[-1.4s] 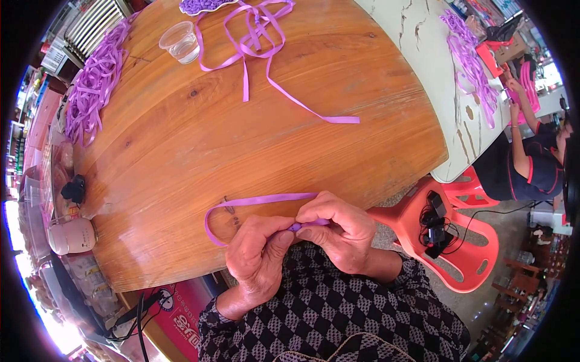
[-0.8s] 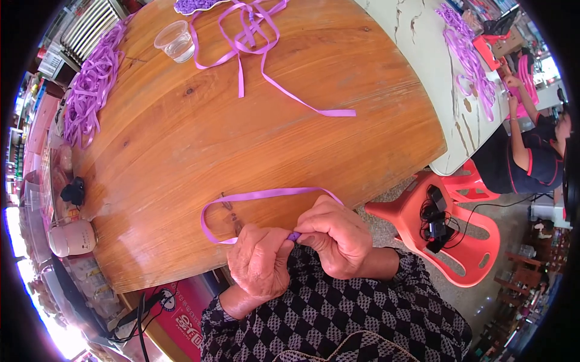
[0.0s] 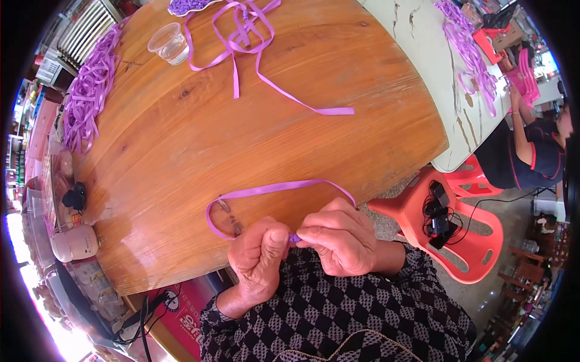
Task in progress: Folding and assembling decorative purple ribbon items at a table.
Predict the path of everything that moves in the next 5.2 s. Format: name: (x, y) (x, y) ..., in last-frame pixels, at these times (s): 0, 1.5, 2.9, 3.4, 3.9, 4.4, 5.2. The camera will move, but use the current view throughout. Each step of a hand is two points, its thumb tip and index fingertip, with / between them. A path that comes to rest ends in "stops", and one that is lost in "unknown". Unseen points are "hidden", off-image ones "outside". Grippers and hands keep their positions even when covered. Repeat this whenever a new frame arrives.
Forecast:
purple ribbon with bead: (267, 188) (279, 186) (432, 50) stops
purple ribbon with bead: (258, 72) (258, 72) (258, 72) (272, 100) (192, 182) (225, 178) (249, 177)
purple ribbon with bead: (246, 24) (246, 24) (246, 24) (246, 24) (256, 64) (250, 79) (250, 79)
left hand: (283, 231)/(285, 235) (306, 238)/(296, 225) (268, 190)/(270, 168) (290, 225)/(292, 218) (98, 248)/(97, 245) (255, 206)/(256, 200) (273, 207)/(268, 178)
right hand: (299, 236)/(306, 228) (311, 236)/(315, 225) (376, 87)/(371, 78) (301, 184)/(287, 170) (285, 101)/(268, 84) (265, 220)/(242, 200) (302, 218)/(291, 212)

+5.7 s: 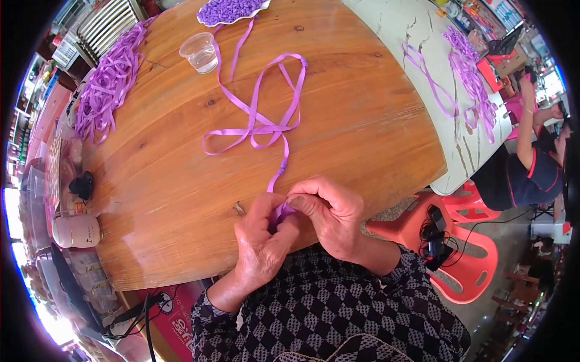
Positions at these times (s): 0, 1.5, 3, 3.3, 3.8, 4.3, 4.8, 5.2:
purple ribbon with bead: (275, 184) (281, 187) (265, 191) (269, 189) (259, 172) (256, 177) (255, 181) (248, 181)
left hand: (291, 215)/(287, 202) (282, 206)/(293, 210) (259, 215)/(249, 181) (298, 226)/(289, 204) (287, 201)/(289, 200) (286, 196)/(291, 193) (270, 191)/(271, 199) (273, 190)/(276, 197)
right hand: (292, 199)/(294, 194) (302, 217)/(306, 210) (313, 210)/(318, 207) (314, 212)/(317, 208) (301, 216)/(299, 181) (305, 197)/(307, 188) (396, 172)/(401, 167) (457, 146)/(468, 139)

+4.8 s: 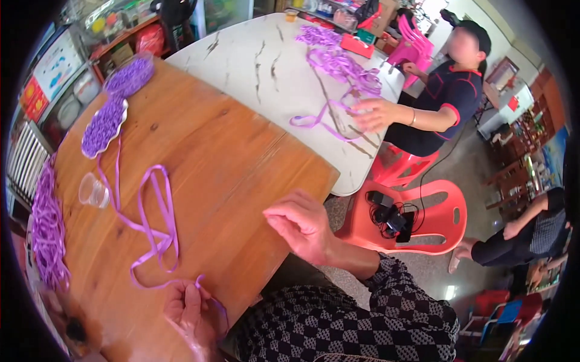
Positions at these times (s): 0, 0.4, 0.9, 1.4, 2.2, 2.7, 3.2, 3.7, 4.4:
purple ribbon with bead: (322, 120) (322, 120) (325, 110) (302, 107) (163, 103) (153, 123) stops
purple ribbon with bead: (177, 281) (173, 283) (176, 283) (177, 283) (182, 283) (163, 285) (175, 294) (174, 296) (182, 295)
left hand: (187, 286)/(192, 290) (190, 283)/(195, 287) (195, 285)/(198, 289) (198, 285)/(202, 284) (206, 288)/(210, 286) (184, 281)/(191, 285) (199, 296)/(206, 298) (201, 294)/(206, 292) (211, 298)/(204, 292)
right hand: (273, 215)/(272, 210) (343, 136)/(351, 122) (348, 115)/(348, 116) (308, 95)/(314, 92) (172, 82)/(175, 84) (220, 236)/(215, 232) (213, 286)/(205, 284) (215, 283)/(209, 284) (219, 284)/(215, 287)

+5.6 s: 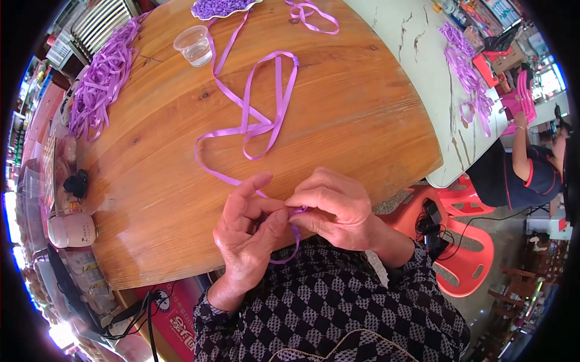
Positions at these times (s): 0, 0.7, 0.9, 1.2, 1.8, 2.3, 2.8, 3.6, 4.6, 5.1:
purple ribbon with bead: (258, 193) (268, 199) (261, 192) (259, 191) (249, 184) (259, 190) (256, 189) (257, 188) (267, 194) (266, 194)
left hand: (285, 213)/(262, 176) (279, 219)/(262, 184) (291, 221)/(287, 210) (284, 214)/(282, 214) (284, 207)/(285, 210) (280, 211)/(283, 203) (275, 208)/(271, 207) (275, 210)/(275, 208) (274, 220)/(269, 214) (284, 219)/(281, 214)
right hand: (294, 223)/(292, 200) (305, 213)/(306, 206) (300, 219)/(299, 203) (304, 217)/(301, 205) (296, 210)/(296, 200) (298, 202)/(295, 206) (295, 207)/(297, 198) (295, 215)/(299, 203) (299, 214)/(299, 208) (296, 217)/(297, 207)

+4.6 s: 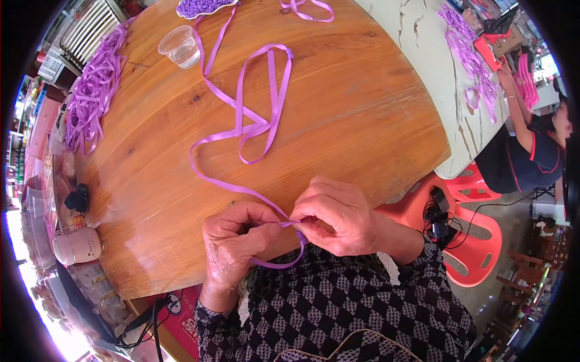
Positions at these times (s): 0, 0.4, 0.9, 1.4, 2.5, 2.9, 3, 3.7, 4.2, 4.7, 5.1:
purple ribbon with bead: (266, 200) (265, 200) (263, 197) (266, 200) (271, 202) (271, 203) (271, 202) (232, 228) (205, 159) (240, 192) (230, 203)
left hand: (275, 227)/(270, 221) (287, 224)/(283, 219) (286, 220)/(283, 218) (282, 225)/(280, 223) (264, 235)/(257, 234) (265, 234)/(258, 233) (265, 233)/(259, 233) (127, 196)/(127, 197) (196, 166)/(191, 149) (239, 201)/(235, 199) (212, 221)/(220, 217)
right hand: (302, 219)/(301, 214) (299, 222)/(299, 213) (296, 227)/(300, 217) (293, 239)/(299, 223) (302, 225)/(294, 215) (299, 226)/(291, 218) (298, 226)/(291, 218) (274, 157)/(271, 147) (269, 106)/(252, 106) (254, 188)/(249, 179) (278, 184)/(275, 175)

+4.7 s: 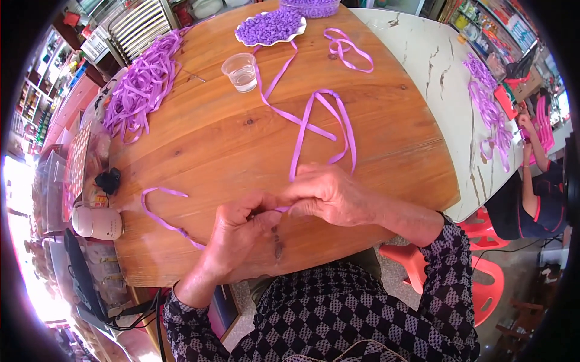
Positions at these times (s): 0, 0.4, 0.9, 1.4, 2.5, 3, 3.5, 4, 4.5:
purple ribbon with bead: (281, 209) (270, 216) (276, 240) (277, 238) (284, 243) (275, 232) (286, 230) (274, 234) (285, 238)
left hand: (278, 216)/(275, 214) (253, 228)/(260, 226) (290, 248)/(290, 233) (287, 237)/(281, 231) (274, 243)/(276, 241) (278, 235)/(279, 233) (278, 236)/(289, 220) (254, 223)/(263, 215) (294, 239)/(291, 214)
right hand: (294, 207)/(290, 199) (312, 208)/(311, 200) (304, 236)/(298, 226) (291, 227)/(288, 222) (290, 246)/(289, 223) (301, 242)/(302, 229) (299, 231)/(298, 222) (305, 239)/(306, 232) (305, 241)/(304, 236)

